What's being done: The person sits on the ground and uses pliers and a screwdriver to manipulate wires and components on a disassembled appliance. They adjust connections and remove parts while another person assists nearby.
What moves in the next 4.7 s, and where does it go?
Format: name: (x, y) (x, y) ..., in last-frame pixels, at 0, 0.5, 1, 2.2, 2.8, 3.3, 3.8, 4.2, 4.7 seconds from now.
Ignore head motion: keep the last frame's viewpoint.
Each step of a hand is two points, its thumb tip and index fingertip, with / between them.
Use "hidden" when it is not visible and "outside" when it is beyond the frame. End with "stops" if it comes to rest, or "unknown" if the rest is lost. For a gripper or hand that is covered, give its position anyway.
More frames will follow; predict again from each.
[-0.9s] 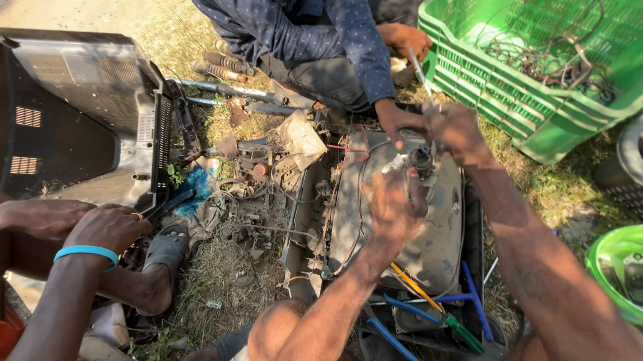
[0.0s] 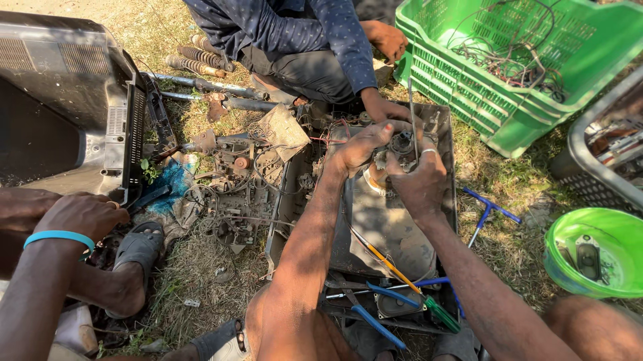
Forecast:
orange-handled screwdriver: (415, 140) (427, 151) (425, 145) (418, 142) (420, 136) (424, 133) (419, 161) (420, 154) (419, 144)
left hand: (392, 129)/(410, 130) (386, 156)/(389, 137) (404, 173)/(392, 135) (392, 152)/(402, 128) (396, 130)/(406, 133) (395, 126)/(398, 133) (392, 126)/(386, 137) (391, 127)/(383, 150) (385, 131)/(388, 141)
right hand: (389, 157)/(416, 144) (419, 160)/(414, 152) (415, 148)/(411, 145) (391, 165)/(407, 136) (397, 159)/(413, 134) (412, 153)/(411, 147) (417, 140)/(405, 162) (419, 142)/(410, 162) (417, 139)/(411, 165)

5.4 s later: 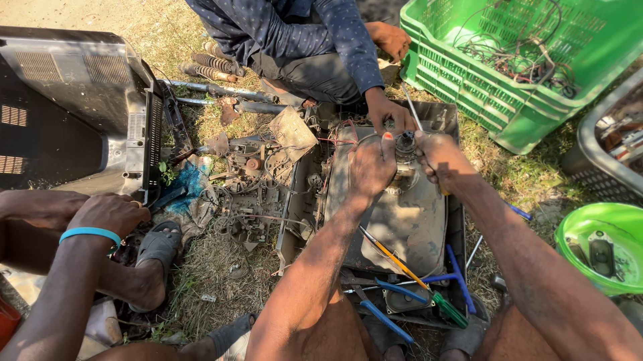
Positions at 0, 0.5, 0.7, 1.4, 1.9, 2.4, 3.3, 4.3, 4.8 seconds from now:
orange-handled screwdriver: (422, 135) (418, 134) (420, 140) (420, 136) (420, 132) (424, 146) (427, 141) (423, 140) (469, 99)
deflection yoke with copper coil: (403, 160) (404, 159) (402, 158) (403, 157) (405, 157) (400, 163) (407, 156) (411, 160) (429, 119)
left hand: (388, 136)/(384, 156) (391, 133)/(389, 152) (391, 126)/(391, 146) (387, 131)/(390, 149) (390, 132)/(389, 142) (389, 135)/(388, 126) (409, 124)/(414, 144) (404, 128)/(412, 141) (425, 104)/(433, 102)
right hand: (417, 131)/(418, 152) (418, 129)/(417, 155) (421, 135)/(417, 160) (417, 132)/(416, 157) (418, 131)/(417, 153) (422, 139)/(415, 157) (418, 132)/(415, 156) (416, 121)/(409, 152) (444, 93)/(426, 112)

